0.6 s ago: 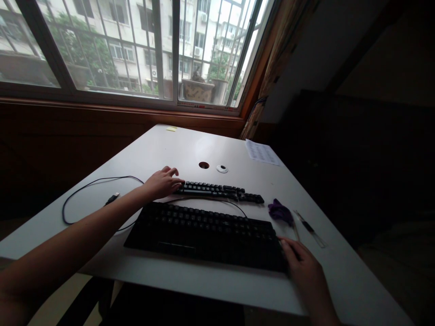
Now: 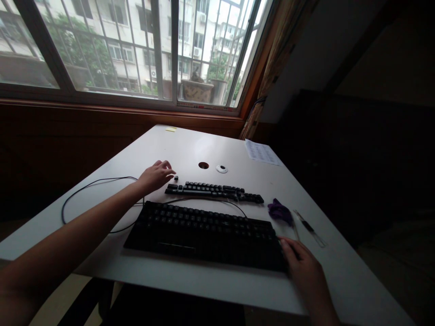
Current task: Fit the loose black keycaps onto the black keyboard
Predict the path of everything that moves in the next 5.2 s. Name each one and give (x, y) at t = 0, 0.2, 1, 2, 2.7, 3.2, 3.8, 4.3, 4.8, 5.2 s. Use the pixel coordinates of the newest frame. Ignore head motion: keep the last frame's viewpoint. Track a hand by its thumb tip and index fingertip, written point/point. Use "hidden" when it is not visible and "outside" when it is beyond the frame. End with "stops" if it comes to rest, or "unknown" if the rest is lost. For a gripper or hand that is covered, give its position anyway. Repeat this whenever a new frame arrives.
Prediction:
black keycap: (176, 178) (176, 178) (168, 184) (155, 215) (154, 216) (155, 217) hidden hidden hidden hidden
left hand: (172, 177)/(175, 175) (175, 178)/(176, 176) (170, 185)/(168, 183) (153, 225)/(155, 223) (152, 225)/(154, 223) (155, 226)/(156, 223) (154, 225)/(155, 225) (145, 231)/(156, 221) (146, 230)/(161, 227) (149, 230)/(161, 229)

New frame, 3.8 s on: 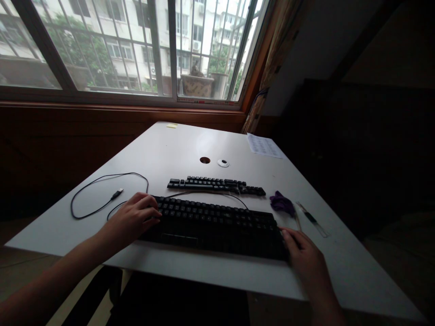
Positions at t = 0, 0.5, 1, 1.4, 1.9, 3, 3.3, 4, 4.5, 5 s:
left hand: (158, 218)/(159, 218) (150, 223)/(159, 214) (151, 222)/(164, 220) (153, 222)/(164, 222) (155, 219)/(156, 223) (153, 223)/(159, 220) (154, 223)/(159, 222) (143, 226)/(153, 221) (146, 225)/(155, 219) (150, 226)/(160, 219)

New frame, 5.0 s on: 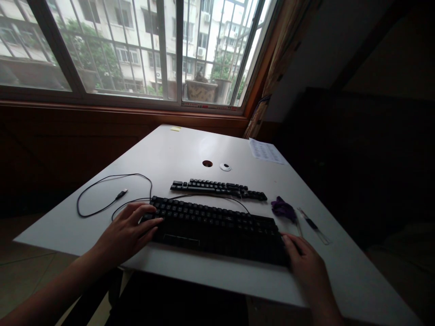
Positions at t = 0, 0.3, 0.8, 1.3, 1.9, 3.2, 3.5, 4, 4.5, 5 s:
black keycap: (192, 181) (192, 181) (192, 181) (192, 181) (192, 181) (191, 179) (190, 178) (180, 185) (168, 212) (169, 213)
left hand: (152, 226)/(162, 221) (149, 225)/(159, 219) (150, 226)/(161, 219) (153, 219)/(164, 213) (186, 183)/(189, 180) (188, 178)/(189, 177) (188, 179)/(188, 178) (180, 188)/(178, 187) (163, 221)/(166, 219) (166, 221)/(168, 219)

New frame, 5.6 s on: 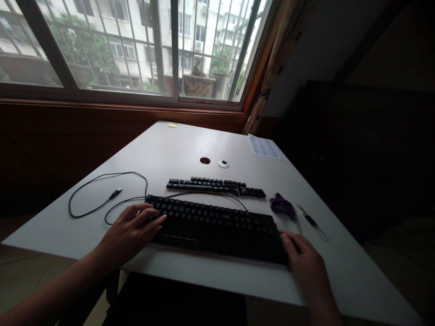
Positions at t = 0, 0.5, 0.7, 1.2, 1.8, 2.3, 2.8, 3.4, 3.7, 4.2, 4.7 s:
left hand: (157, 224)/(167, 218) (155, 227)/(167, 219) (154, 227)/(166, 218) (155, 235)/(165, 222) (159, 235)/(167, 222) (158, 234)/(166, 222) (158, 233)/(166, 221) (157, 232)/(165, 220) (145, 217)/(150, 205) (169, 177)/(168, 179) (193, 177)/(192, 176)

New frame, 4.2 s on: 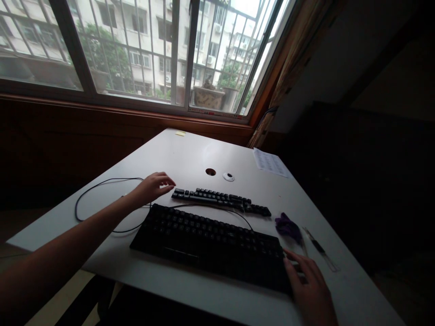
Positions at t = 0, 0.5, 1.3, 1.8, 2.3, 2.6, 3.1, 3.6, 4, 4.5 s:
black keycap: (198, 190) (198, 190) (195, 185) (195, 184) (193, 185) (188, 193) (175, 226) (176, 229) stops
left hand: (175, 187)/(174, 188) (198, 188)/(197, 186) (197, 185)/(195, 184) (195, 185)/(196, 183) (192, 184)/(193, 185) (184, 194)/(184, 191) (168, 232)/(173, 231) stops

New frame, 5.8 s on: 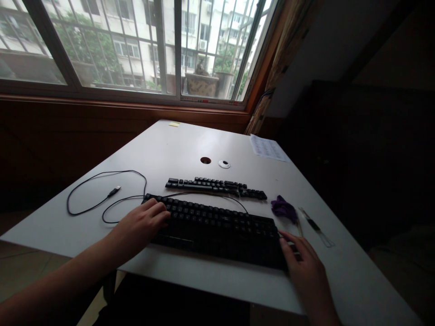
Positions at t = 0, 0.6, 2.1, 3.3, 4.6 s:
left hand: (163, 221)/(169, 222) (161, 222)/(168, 224) (158, 230)/(168, 222) (153, 230)/(163, 219) (159, 238)/(169, 223)

